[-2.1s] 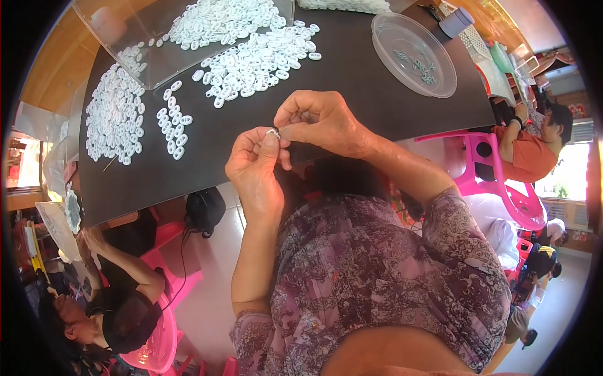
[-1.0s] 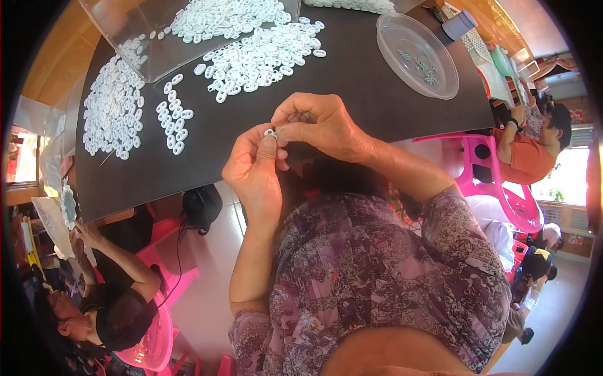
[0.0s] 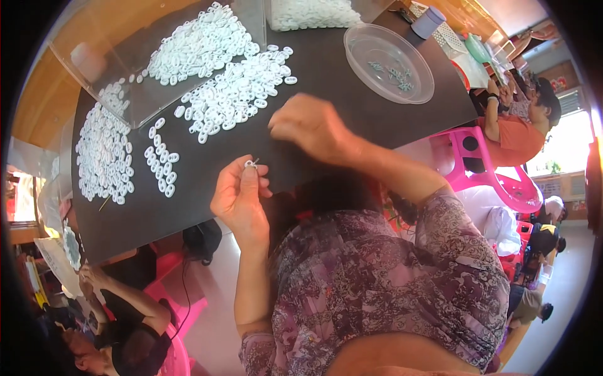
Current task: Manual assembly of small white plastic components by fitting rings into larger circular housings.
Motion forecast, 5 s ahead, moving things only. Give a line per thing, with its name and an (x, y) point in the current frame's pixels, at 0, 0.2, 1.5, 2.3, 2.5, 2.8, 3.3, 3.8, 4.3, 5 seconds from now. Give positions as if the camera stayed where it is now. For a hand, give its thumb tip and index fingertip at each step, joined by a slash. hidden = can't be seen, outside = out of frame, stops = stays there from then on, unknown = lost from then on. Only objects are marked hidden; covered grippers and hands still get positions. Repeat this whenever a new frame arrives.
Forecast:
white oval plastic housing: (290, 80) (290, 80) (262, 154) (255, 157) (253, 157) (253, 159) stops
right hand: (281, 125)/(281, 123) (303, 78)/(302, 73) (268, 151)/(261, 149) (261, 150)/(248, 149) (260, 151)/(249, 151) (260, 152)/(250, 152) (259, 155)/(253, 152) (260, 157)/(254, 155) (263, 157)/(250, 155) (259, 165)/(248, 150)

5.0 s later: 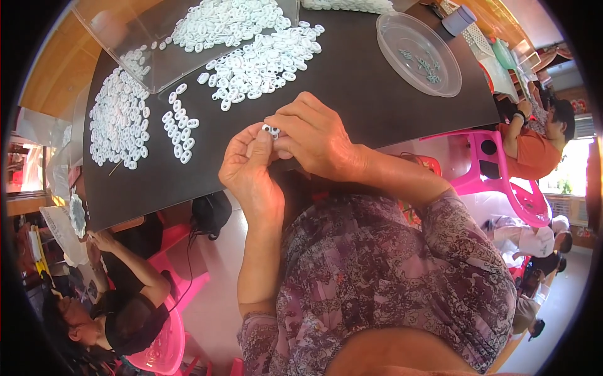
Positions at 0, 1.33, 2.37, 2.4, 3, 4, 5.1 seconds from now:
small white plastic ring: (268, 129) (261, 136) (259, 150) (260, 149) (261, 157) outside hidden
white oval plastic housing: (273, 133) (267, 138) (264, 149) (265, 150) (265, 157) outside hidden
left hand: (261, 131)/(264, 126) (254, 143)/(256, 134) (251, 160)/(253, 145) (252, 161)/(254, 146) (255, 167)/(259, 158) (216, 101)/(219, 96) (222, 96)/(220, 87)
right hand: (282, 139)/(273, 121) (276, 145)/(268, 128) (266, 156)/(267, 140) (266, 157)/(268, 140) (266, 160)/(267, 148) outside (406, 14)/(404, 9)

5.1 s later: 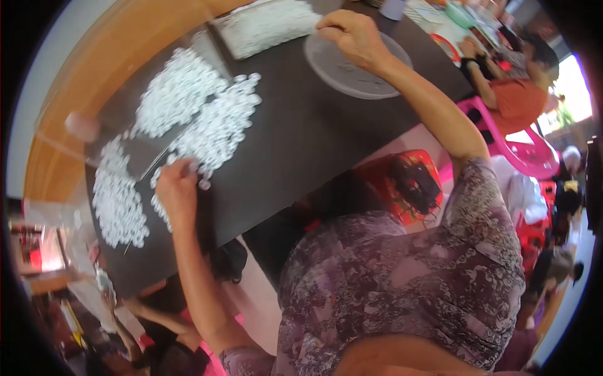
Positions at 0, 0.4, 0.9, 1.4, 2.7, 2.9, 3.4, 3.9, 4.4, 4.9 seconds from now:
small white plastic ring: (193, 166) (186, 162) (235, 179) (254, 193) (256, 197) (255, 199) (256, 199) (253, 198) (237, 198) (236, 208)
small metal pin: hidden hidden hidden hidden hidden hidden hidden hidden (273, 133) (246, 199)
left hand: (193, 169)/(189, 160) (186, 171)/(183, 156) (231, 179)/(229, 177) (251, 190)/(252, 189) (253, 195)/(252, 194) (253, 196)/(252, 195) (253, 197)/(252, 195) (247, 196)/(249, 194) (231, 200)/(236, 193) (228, 207)/(232, 200)
right hand: (325, 29)/(323, 24) (346, 57)/(341, 54) (346, 60)/(340, 59) (331, 63)/(332, 63) (325, 46)/(320, 46) (323, 47)/(318, 46) (328, 43)/(321, 41) (328, 46)/(329, 45) (282, 130)/(277, 126) (251, 196)/(247, 193)

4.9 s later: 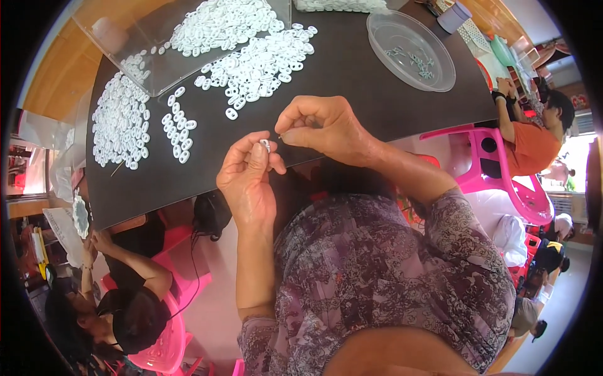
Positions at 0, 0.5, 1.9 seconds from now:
small metal pin: (280, 137) (271, 144) (264, 142)
right hand: (287, 136)/(283, 131) (278, 143)/(275, 134) (273, 140)/(272, 137)

